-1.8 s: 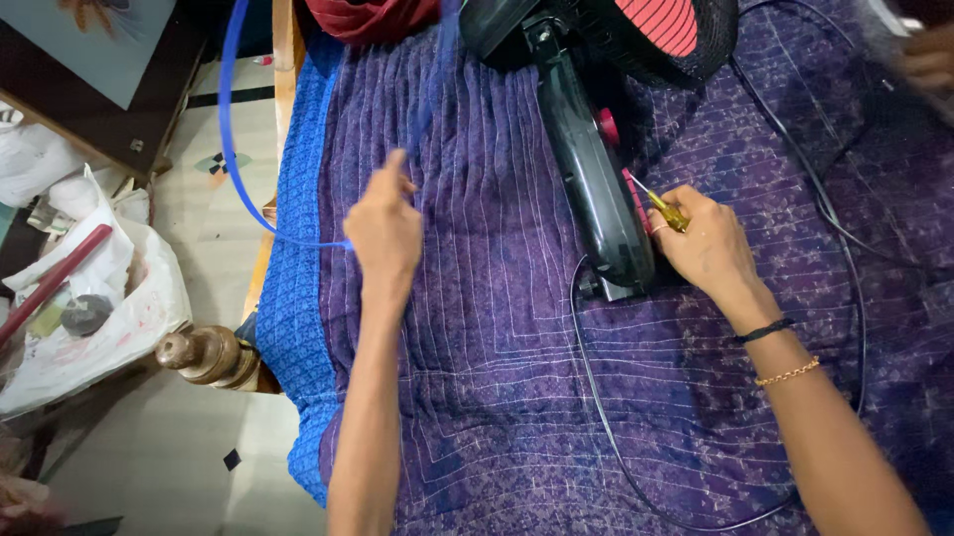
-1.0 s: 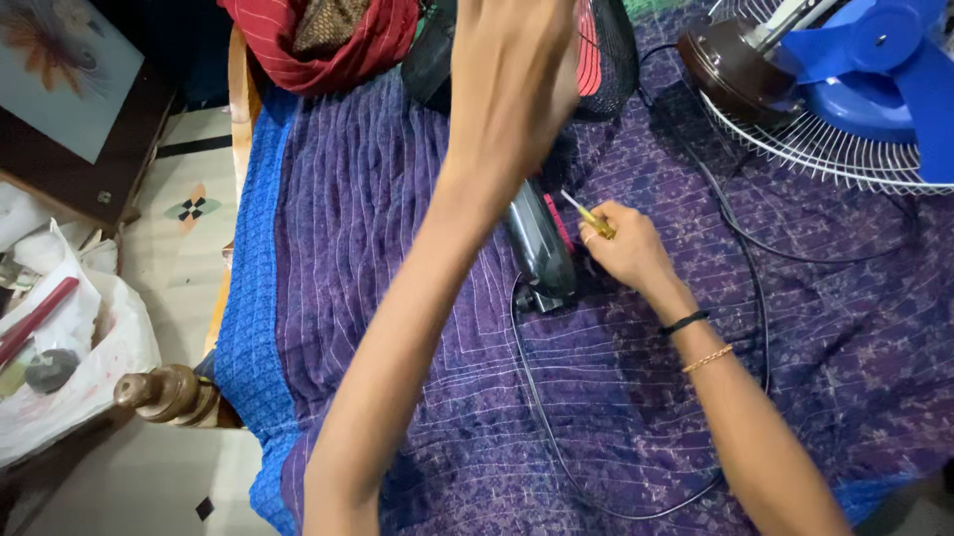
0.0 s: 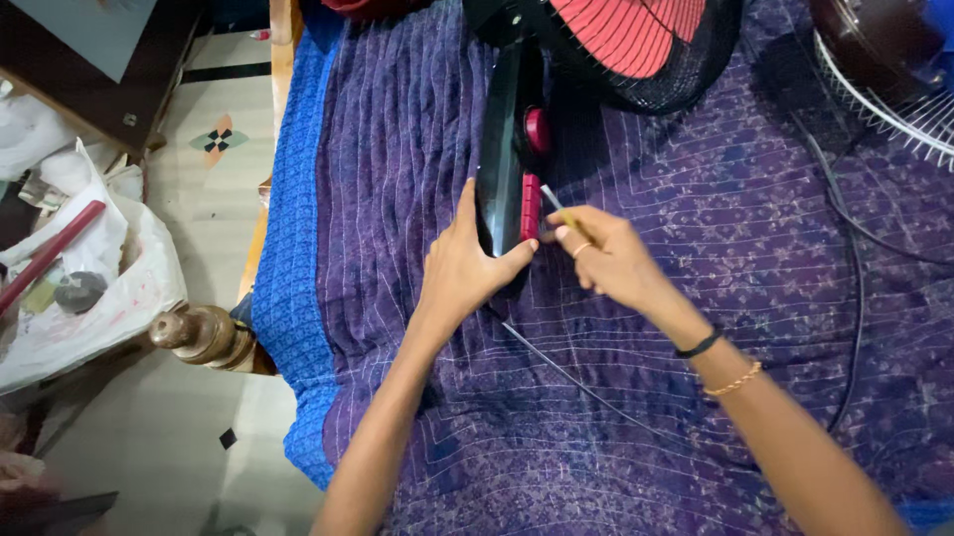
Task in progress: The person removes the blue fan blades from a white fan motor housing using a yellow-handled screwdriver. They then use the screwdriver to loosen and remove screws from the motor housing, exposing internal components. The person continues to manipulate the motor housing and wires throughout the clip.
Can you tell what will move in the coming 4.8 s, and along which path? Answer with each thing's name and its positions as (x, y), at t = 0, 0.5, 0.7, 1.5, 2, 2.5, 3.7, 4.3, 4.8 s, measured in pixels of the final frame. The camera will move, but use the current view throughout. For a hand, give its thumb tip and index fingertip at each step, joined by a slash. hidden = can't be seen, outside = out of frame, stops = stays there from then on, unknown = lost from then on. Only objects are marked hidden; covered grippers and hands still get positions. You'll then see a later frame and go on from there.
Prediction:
black table fan with red blades: (581, 63) (572, 66) (555, 75) outside stops
yellow-handled screwdriver: (571, 220) (700, 209) (695, 205) (638, 212) (627, 227) (623, 229) (608, 230) (620, 231) (699, 177)
left hand: (533, 245)/(465, 170) (464, 230)/(423, 173) (404, 219)/(368, 181) (414, 173)/(400, 154) (509, 223)/(515, 195) (481, 220)/(483, 185) (445, 152)/(419, 103) (587, 494)/(605, 304) (527, 179)/(465, 158)
right hand: (564, 233)/(550, 220) (680, 216)/(670, 203) (677, 213)/(675, 192) (629, 225)/(631, 200) (624, 241)/(624, 212) (624, 244)/(621, 218) (616, 246)/(609, 227) (618, 249)/(615, 223) (695, 190)/(697, 176)

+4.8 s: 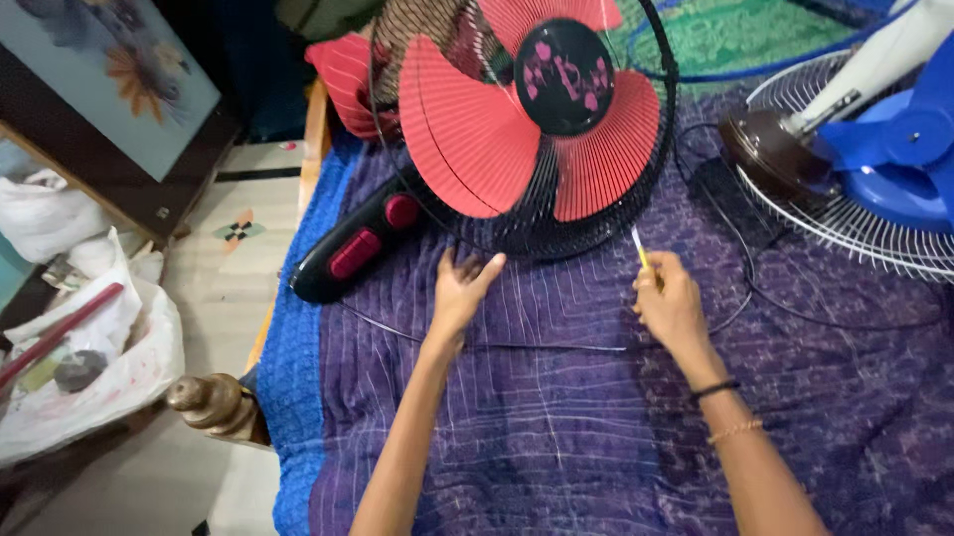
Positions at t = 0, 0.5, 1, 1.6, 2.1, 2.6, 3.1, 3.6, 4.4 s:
yellow-handled screwdriver: (645, 262) (647, 260) (662, 243) (693, 219) outside outside outside (878, 169) (777, 240)
blue three-blade fan propeller: (917, 138) (917, 138) (917, 138) (917, 138) (936, 149) outside outside (637, 284) (606, 330)
white fan motor housing with wires: hidden hidden hidden outside outside outside outside (629, 331) (590, 351)
left hand: (503, 259)/(454, 241) (535, 231)/(510, 228) (478, 259)/(465, 258) (478, 266)/(471, 263) (476, 254)/(471, 248) (473, 261)/(469, 255) (470, 259)/(466, 256) (471, 323)/(466, 292) (486, 332)/(465, 286)
right hand: (643, 272)/(645, 261) (644, 269)/(645, 261) (664, 264)/(658, 254) (665, 222)/(672, 224) outside outside outside (782, 200)/(825, 203) (724, 266)/(759, 284)

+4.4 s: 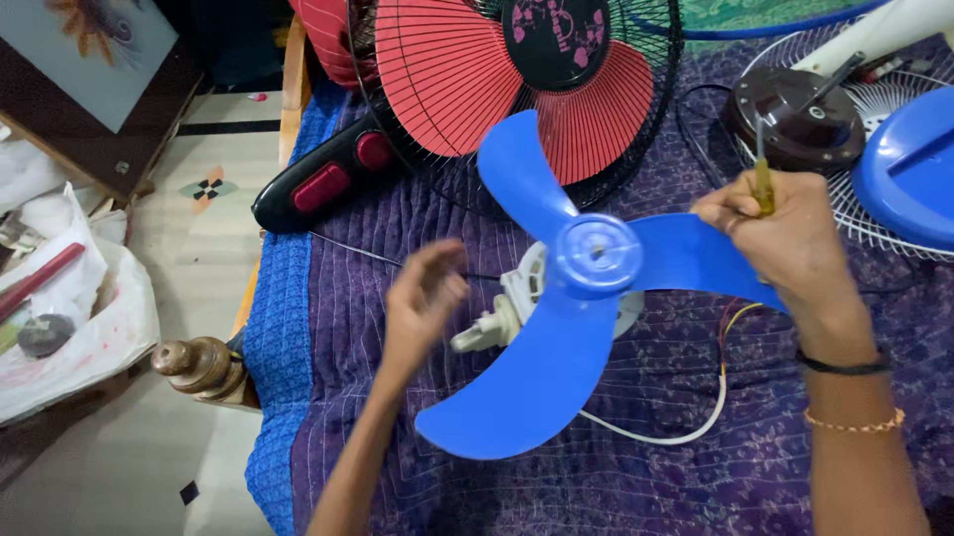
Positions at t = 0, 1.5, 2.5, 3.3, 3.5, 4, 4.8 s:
black table fan with red blades: (492, 82) (526, 61) (480, 80) stops
yellow-handled screwdriver: (763, 182) (787, 207) (797, 226) (919, 187) (692, 272) (650, 311) (571, 383)
blue three-blade fan propeller: (596, 255) (660, 196) (667, 219) (515, 224) (496, 222) (501, 243) (433, 212)
white fan motor housing with wires: (574, 298) (589, 324) (582, 286) (545, 308) (535, 315) (536, 327) (497, 285)
left hand: (468, 284)/(446, 238) (406, 169)/(366, 118) (438, 235)/(444, 223) (552, 356)/(524, 320) (543, 356)/(526, 333) (548, 365)/(527, 334) (510, 345)/(497, 325)
right hand: (708, 211)/(743, 227) (759, 244)/(766, 246) (756, 256)/(753, 261) (832, 185)/(827, 171) (699, 288)/(670, 255) unknown

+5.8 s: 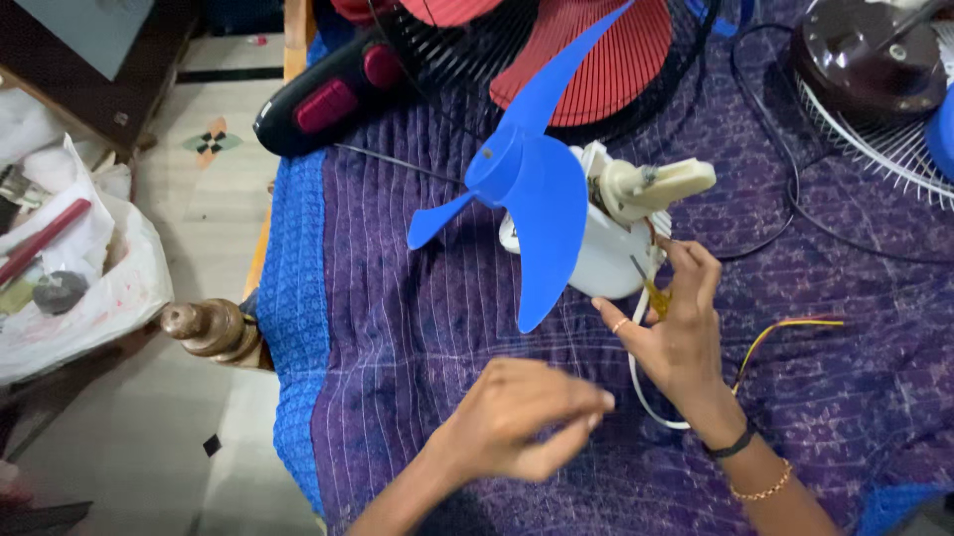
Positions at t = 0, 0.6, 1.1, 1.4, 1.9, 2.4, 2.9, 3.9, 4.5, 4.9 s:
yellow-handled screwdriver: (654, 293) (716, 191) (735, 187) (755, 218) (755, 218) (755, 218) (755, 218) (755, 218) (710, 207) (650, 171)
blue three-blade fan propeller: (504, 167) (508, 175) (615, 288) (610, 298) (618, 321) (639, 387) (908, 136) (805, 175) stops
white fan motor housing with wires: (604, 235) (607, 193) (626, 208) (624, 204) (633, 233) (633, 233) (633, 233) (589, 331) (508, 270) (504, 240)
left hand: (583, 413)/(600, 397) (487, 163)/(496, 183) (606, 307)/(588, 245) (595, 318)/(583, 268) (602, 374)/(605, 280) (580, 395)/(596, 315) (535, 259)/(517, 193) (538, 235)/(537, 236) (440, 181)/(455, 182) (410, 179)/(437, 183)
right hand: (596, 308)/(665, 237) (657, 217)/(689, 169) (693, 197)/(719, 158) (713, 262)/(736, 243) (585, 338)/(645, 289) (645, 403)/(662, 351) (838, 206)/(818, 208) (608, 356)/(620, 293) (725, 215)/(724, 200) (679, 210)/(695, 174)

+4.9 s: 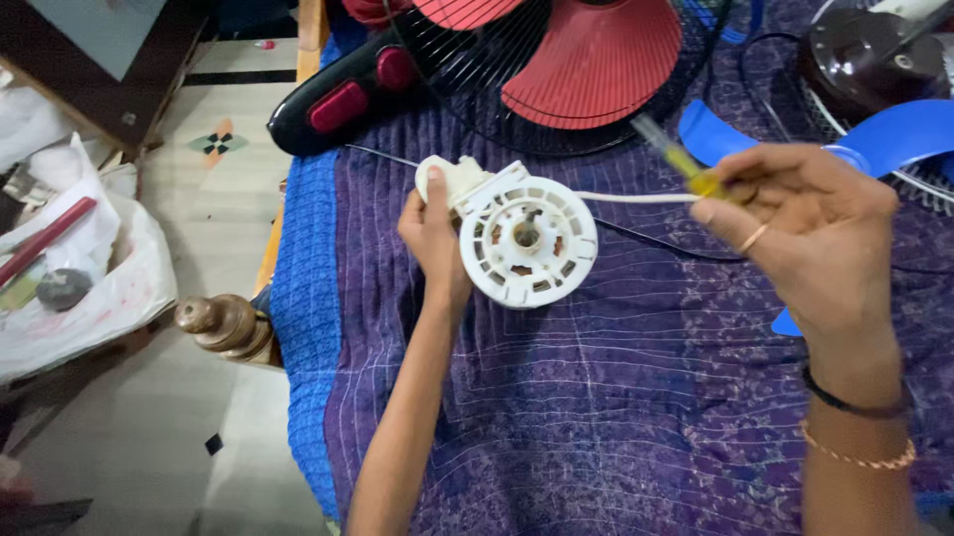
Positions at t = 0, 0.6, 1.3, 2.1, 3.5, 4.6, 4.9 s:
yellow-handled screwdriver: (689, 167) (603, 211) (640, 214) (628, 223) (617, 217) (624, 205) (620, 203)
white fan motor housing with wires: (525, 238) (533, 250) (550, 252) (556, 260) (562, 251) (563, 246) (567, 244)
left hand: (430, 176)/(457, 180) (578, 321)/(530, 204) (597, 312)/(554, 210) (608, 310)/(576, 222) (607, 309)/(572, 221) (608, 298)/(570, 214) (611, 298)/(576, 218)
right hand: (708, 211)/(726, 174) (593, 229)/(604, 197) (619, 232)/(638, 205) (597, 230)/(628, 212) (596, 229)/(625, 194) (614, 211)/(637, 161) (615, 184)/(633, 159)

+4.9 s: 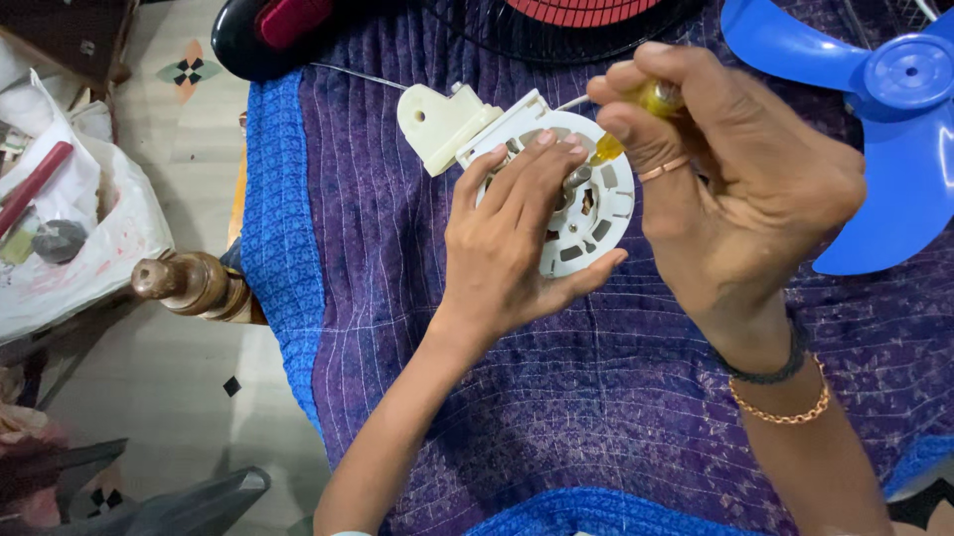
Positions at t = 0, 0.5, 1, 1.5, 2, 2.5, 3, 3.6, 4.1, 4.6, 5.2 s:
yellow-handled screwdriver: (626, 131) (623, 171) (665, 247) (690, 237) (714, 222) (635, 218) (597, 228) (580, 229) (583, 231) (581, 218) (585, 206)
white fan motor housing with wires: (555, 194) (546, 190) (534, 222) (549, 220) (592, 233) (525, 211) (506, 140) (504, 143) (508, 150) (502, 149) (501, 145)
left hand: (617, 252)/(570, 154) (617, 259)/(566, 145) (559, 316)/(541, 157) (585, 281)/(515, 173) (578, 313)/(600, 248) (556, 266)/(445, 195) (517, 197)/(455, 118) (517, 198)/(455, 118) (528, 191)/(445, 78) (515, 184)/(436, 94) (514, 185)/(429, 96)
right hand: (620, 102)/(646, 61) (627, 199)/(629, 144) (671, 283)/(675, 258) (671, 251)/(646, 249) (695, 232)/(671, 229) (590, 252)/(597, 236) (606, 244)/(609, 280) (590, 239)/(583, 274) (582, 245)/(575, 270) (582, 236)/(600, 224) (597, 220)/(579, 217)

